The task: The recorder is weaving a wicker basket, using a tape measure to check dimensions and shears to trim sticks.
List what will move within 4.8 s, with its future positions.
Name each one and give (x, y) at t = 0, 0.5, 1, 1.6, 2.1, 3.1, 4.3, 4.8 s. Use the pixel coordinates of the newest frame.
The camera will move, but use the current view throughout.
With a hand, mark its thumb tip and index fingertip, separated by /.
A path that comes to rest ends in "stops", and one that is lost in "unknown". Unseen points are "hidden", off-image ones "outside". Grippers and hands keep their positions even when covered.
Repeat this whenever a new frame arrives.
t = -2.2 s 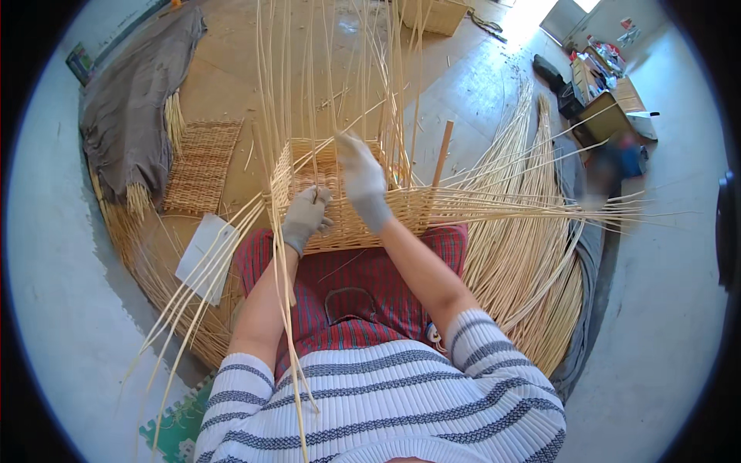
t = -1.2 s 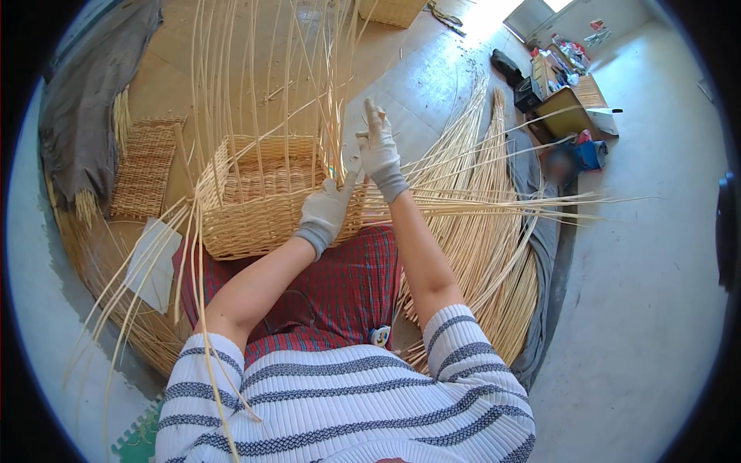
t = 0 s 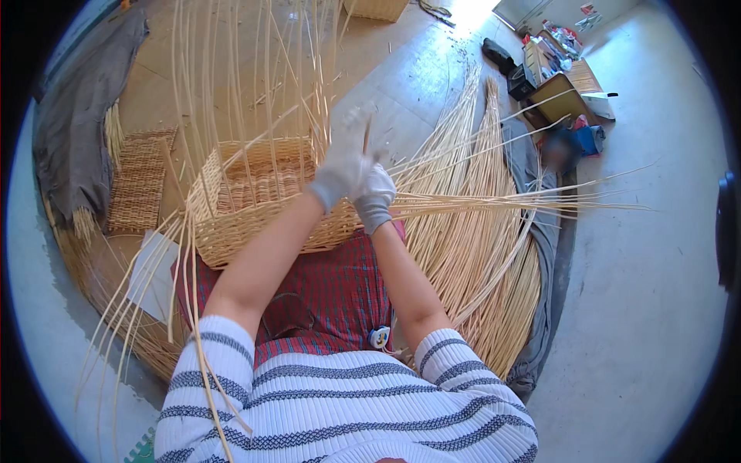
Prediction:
left hand: (371, 141)/(369, 116) (210, 232)/(190, 228) (199, 250)/(199, 241) (234, 207)/(237, 194) (240, 188)/(236, 185) (316, 208)/(323, 187) (226, 224)/(204, 201) (218, 208)/(199, 200)
right hand: (348, 171)/(359, 168) (324, 171)/(336, 151) (241, 259)/(231, 252) (242, 153)/(245, 118) (309, 191)/(313, 185) (396, 204)/(394, 198) (280, 197)/(279, 197) (205, 146)/(201, 116)

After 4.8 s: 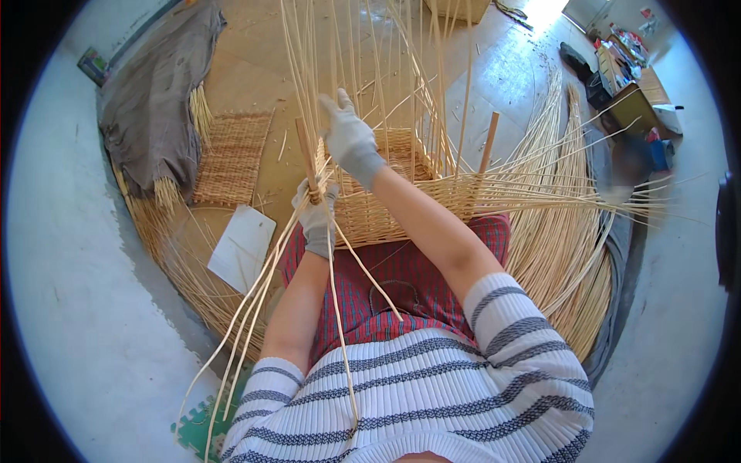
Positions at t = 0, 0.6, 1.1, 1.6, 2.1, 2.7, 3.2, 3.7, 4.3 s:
left hand: (336, 187)/(314, 178) (369, 215)/(366, 209) (358, 236)/(365, 219) (371, 176)/(369, 177) (400, 201)/(413, 168) (442, 187)/(463, 161) (329, 226)/(318, 199) (316, 223)/(310, 194) (343, 201)/(330, 177)
right hand: (332, 126)/(329, 97) (444, 189)/(442, 182) (444, 175)/(438, 173) (392, 129)/(392, 108) (454, 137)/(466, 114) (521, 159)/(524, 143) (323, 154)/(348, 143) (317, 138)/(327, 123) (402, 191)/(397, 188)

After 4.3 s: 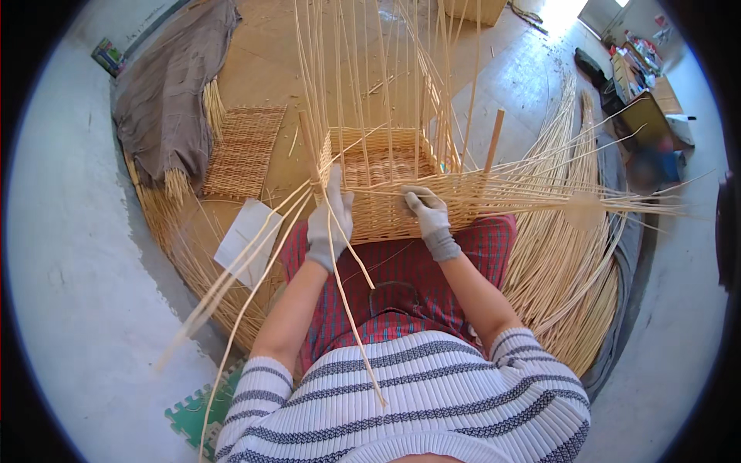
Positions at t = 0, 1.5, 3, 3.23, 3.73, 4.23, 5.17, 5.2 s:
left hand: (348, 198)/(336, 173) (424, 212)/(426, 191) (346, 196)/(335, 181) (375, 178)/(370, 157) (379, 189)/(374, 159) (410, 209)/(419, 171) (451, 189)/(460, 166) (456, 186)/(460, 165)
right hand: (407, 190)/(403, 187) (471, 190)/(478, 166) (430, 196)/(429, 190) (403, 148)/(397, 121) (396, 182)/(405, 145) (448, 156)/(446, 149) (503, 179)/(504, 163) (480, 187)/(481, 168)

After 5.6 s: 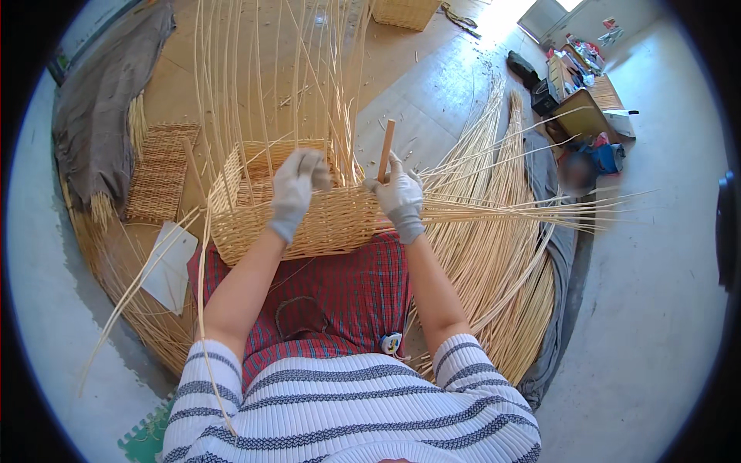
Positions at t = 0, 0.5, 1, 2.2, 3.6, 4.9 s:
left hand: (318, 158)/(326, 157) (301, 244)/(299, 228) (223, 232)/(210, 218) (288, 224)/(295, 188) (215, 225)/(209, 218) (267, 201)/(261, 174)
right hand: (370, 182)/(389, 155) (380, 169)/(400, 161) (225, 283)/(213, 275) (325, 158)/(333, 127) (225, 261)/(220, 249) (304, 175)/(306, 157)

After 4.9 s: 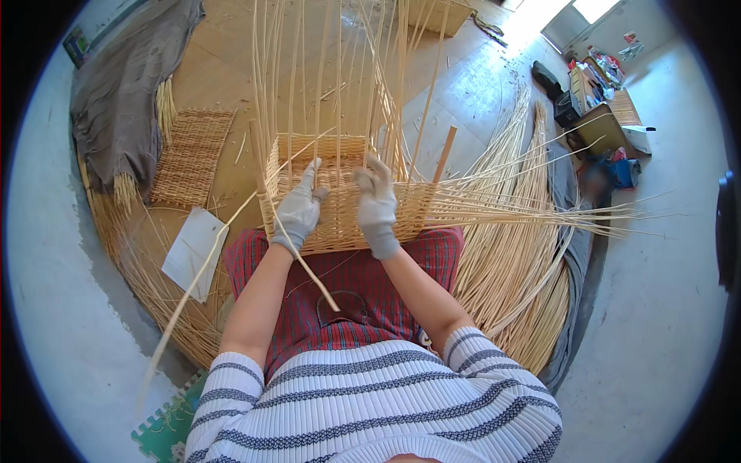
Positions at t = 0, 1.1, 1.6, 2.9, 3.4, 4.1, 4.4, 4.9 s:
left hand: (319, 193)/(314, 165) (361, 217)/(369, 179) (399, 206)/(414, 177) (268, 217)/(257, 204) (283, 200)/(279, 193) (341, 217)/(347, 180) (378, 207)/(392, 174) (358, 214)/(356, 190)
right hand: (360, 170)/(363, 153) (388, 167)/(397, 142) (442, 152)/(447, 133) (287, 145)/(283, 135) (348, 188)/(340, 187) (376, 158)/(388, 129) (422, 176)/(425, 161) (450, 216)/(455, 198)

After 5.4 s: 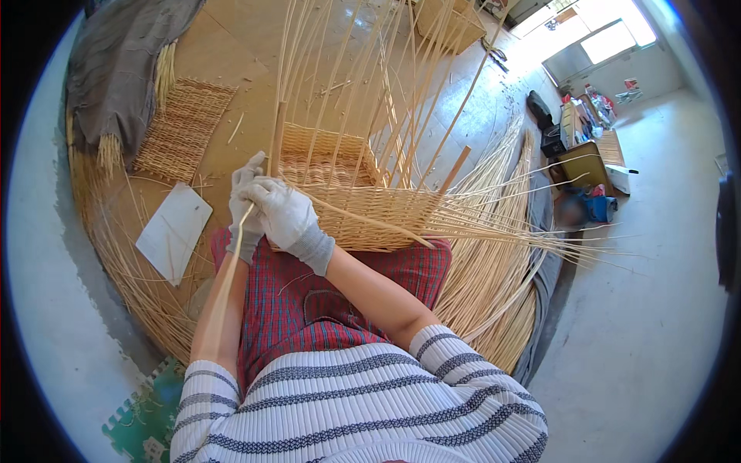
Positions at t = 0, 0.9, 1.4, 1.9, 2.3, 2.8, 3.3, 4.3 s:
left hand: (258, 182)/(261, 157) (281, 189)/(276, 179) (330, 180)/(324, 168) (364, 209)/(383, 174) (361, 215)/(375, 189) (284, 195)/(268, 161) (313, 186)/(275, 166) (268, 164)/(269, 155)
right hand: (257, 210)/(247, 189) (310, 139)/(325, 106) (368, 169)/(377, 147) (404, 169)/(409, 151) (396, 217)/(401, 196) (295, 261)/(284, 254) (363, 173)/(361, 172) (275, 64)/(278, 61)

